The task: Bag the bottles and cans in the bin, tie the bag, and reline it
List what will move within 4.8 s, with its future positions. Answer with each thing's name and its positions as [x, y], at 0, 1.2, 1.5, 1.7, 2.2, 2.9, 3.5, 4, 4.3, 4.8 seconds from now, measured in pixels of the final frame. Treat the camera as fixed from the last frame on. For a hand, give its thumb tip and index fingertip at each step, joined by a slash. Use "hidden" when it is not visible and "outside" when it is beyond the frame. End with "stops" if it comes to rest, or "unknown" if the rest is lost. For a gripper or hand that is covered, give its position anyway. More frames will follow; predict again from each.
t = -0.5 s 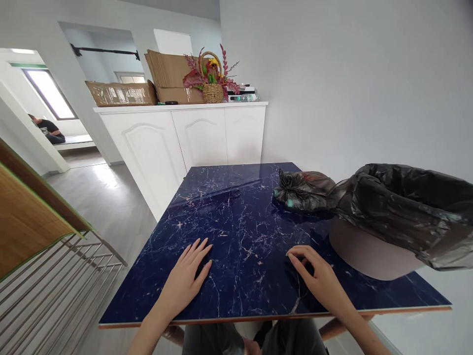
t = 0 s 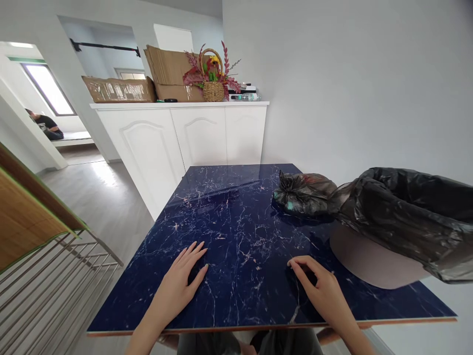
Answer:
loose black plastic bag: [304, 193] [304, 193] [304, 193] [304, 193] [304, 193] [297, 191] [297, 194] [282, 200] [272, 200] [271, 201]
right hand: [292, 264]/[289, 266] [292, 263]/[289, 266] [292, 262]/[288, 266] [290, 263]/[287, 267] [283, 228]/[281, 219] [287, 211]/[288, 198] [286, 215]/[285, 209] [272, 219]/[268, 212] [264, 224]/[262, 211] [265, 219]/[262, 211]

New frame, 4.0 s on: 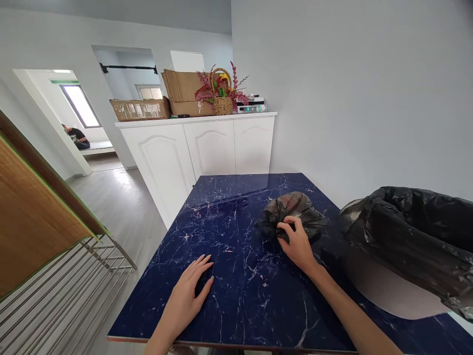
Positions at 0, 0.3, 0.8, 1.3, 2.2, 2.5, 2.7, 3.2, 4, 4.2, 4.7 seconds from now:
loose black plastic bag: [291, 214] [281, 215] [280, 215] [284, 214] [272, 219] [273, 221] [269, 222] [267, 223] [257, 232] stops
left hand: [212, 279]/[215, 264] [212, 279]/[215, 265] [213, 278]/[217, 264] [261, 235]/[259, 227] [220, 218]/[227, 222] [233, 222]/[224, 218] [263, 248]/[265, 235] [261, 251]/[262, 242] [252, 272]/[255, 271] [244, 260]/[250, 256] [236, 235]/[238, 238]
right hand: [281, 234]/[277, 226] [273, 240]/[270, 226] [273, 234]/[271, 225] [277, 230]/[279, 232] [297, 218]/[293, 221] [300, 218]/[293, 225] [288, 222]/[284, 231] [286, 225]/[283, 232] [279, 233]/[277, 236] [277, 235]/[276, 235] [296, 221]/[290, 227]

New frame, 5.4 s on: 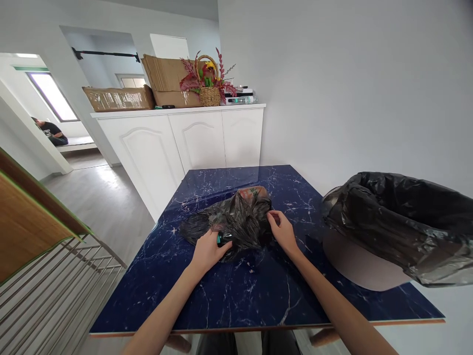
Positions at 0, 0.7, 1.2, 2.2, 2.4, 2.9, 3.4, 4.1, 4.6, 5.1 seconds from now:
loose black plastic bag: [236, 219] [235, 218] [232, 223] [231, 223] [231, 223] [235, 220] [232, 224] [228, 227] stops
clear bottle with teal cap: [224, 235] [209, 227] [148, 210] [152, 215] stops
clear bottle with teal cap: hidden hidden hidden hidden hidden hidden [201, 233] [132, 245] [137, 236] [135, 235]
left hand: [231, 241]/[226, 231] [211, 221]/[212, 216] [146, 193]/[141, 186] [154, 217]/[137, 213] [203, 236]/[202, 235] [227, 224]/[227, 214] [199, 230]/[199, 222] [119, 220]/[114, 218] [127, 210]/[121, 209] [138, 235]/[143, 227]

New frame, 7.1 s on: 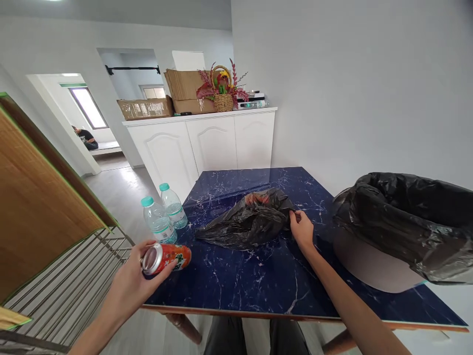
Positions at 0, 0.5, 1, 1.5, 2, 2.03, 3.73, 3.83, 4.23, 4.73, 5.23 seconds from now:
loose black plastic bag: [248, 220] [249, 221] [249, 221] [248, 219] [254, 213] [254, 212] hidden hidden [257, 216] [258, 217] [265, 222]
red drink can: [167, 258] [148, 260] [150, 256] stops
orange drink can: hidden hidden hidden hidden hidden hidden [199, 225] [195, 229] [183, 229] [184, 225] [185, 221]
left hand: [172, 261]/[155, 242] [157, 258]/[136, 245] [165, 264]/[147, 254] [212, 259]/[221, 249] [253, 213]/[259, 204] [254, 211]/[258, 201] [199, 233]/[197, 216] [195, 235]/[196, 216] [186, 235]/[186, 222] unknown

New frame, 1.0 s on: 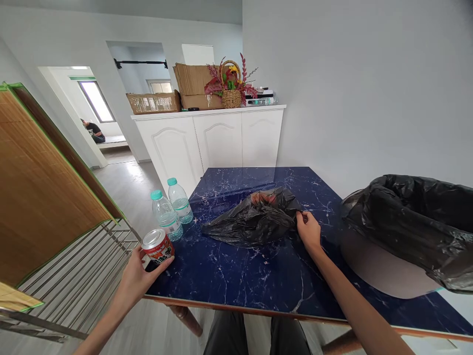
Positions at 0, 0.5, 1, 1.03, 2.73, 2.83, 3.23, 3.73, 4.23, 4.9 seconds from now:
loose black plastic bag: [255, 218] [254, 217] [260, 210] [260, 209] hidden hidden [263, 214] [265, 214] [272, 220] [280, 230]
orange drink can: hidden hidden hidden hidden [208, 219] [203, 223] [191, 222] [192, 219] [193, 215] [193, 215]
left hand: [172, 256]/[154, 245] [220, 253]/[228, 244] [260, 210]/[265, 202] [260, 208]/[265, 199] [206, 227]/[204, 211] [202, 229]/[203, 211] [192, 228]/[193, 216] unknown

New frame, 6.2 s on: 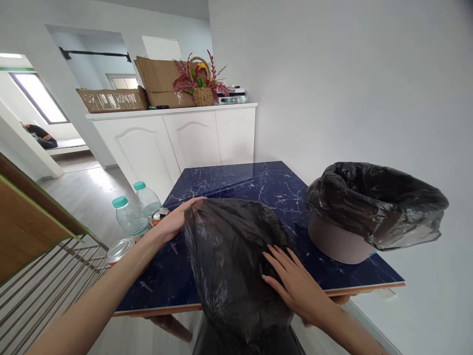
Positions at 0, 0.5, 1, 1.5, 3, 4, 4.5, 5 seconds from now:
loose black plastic bag: [238, 261] [239, 254] [241, 249] [242, 248] [251, 242] [242, 243] [235, 270] [246, 266]
left hand: [204, 206]/[208, 202] [197, 197]/[197, 186] [225, 237]/[228, 227] [225, 235]/[225, 223] [242, 234]/[243, 219] [201, 263]/[205, 242] [164, 310]/[175, 288] [202, 354]/[228, 347]
right hand: [266, 278]/[261, 252] [269, 250]/[264, 233] [269, 237]/[266, 227] [268, 242]/[268, 225] [262, 242]/[262, 227] [265, 264]/[259, 242] [211, 312]/[203, 284] [270, 274]/[256, 249]

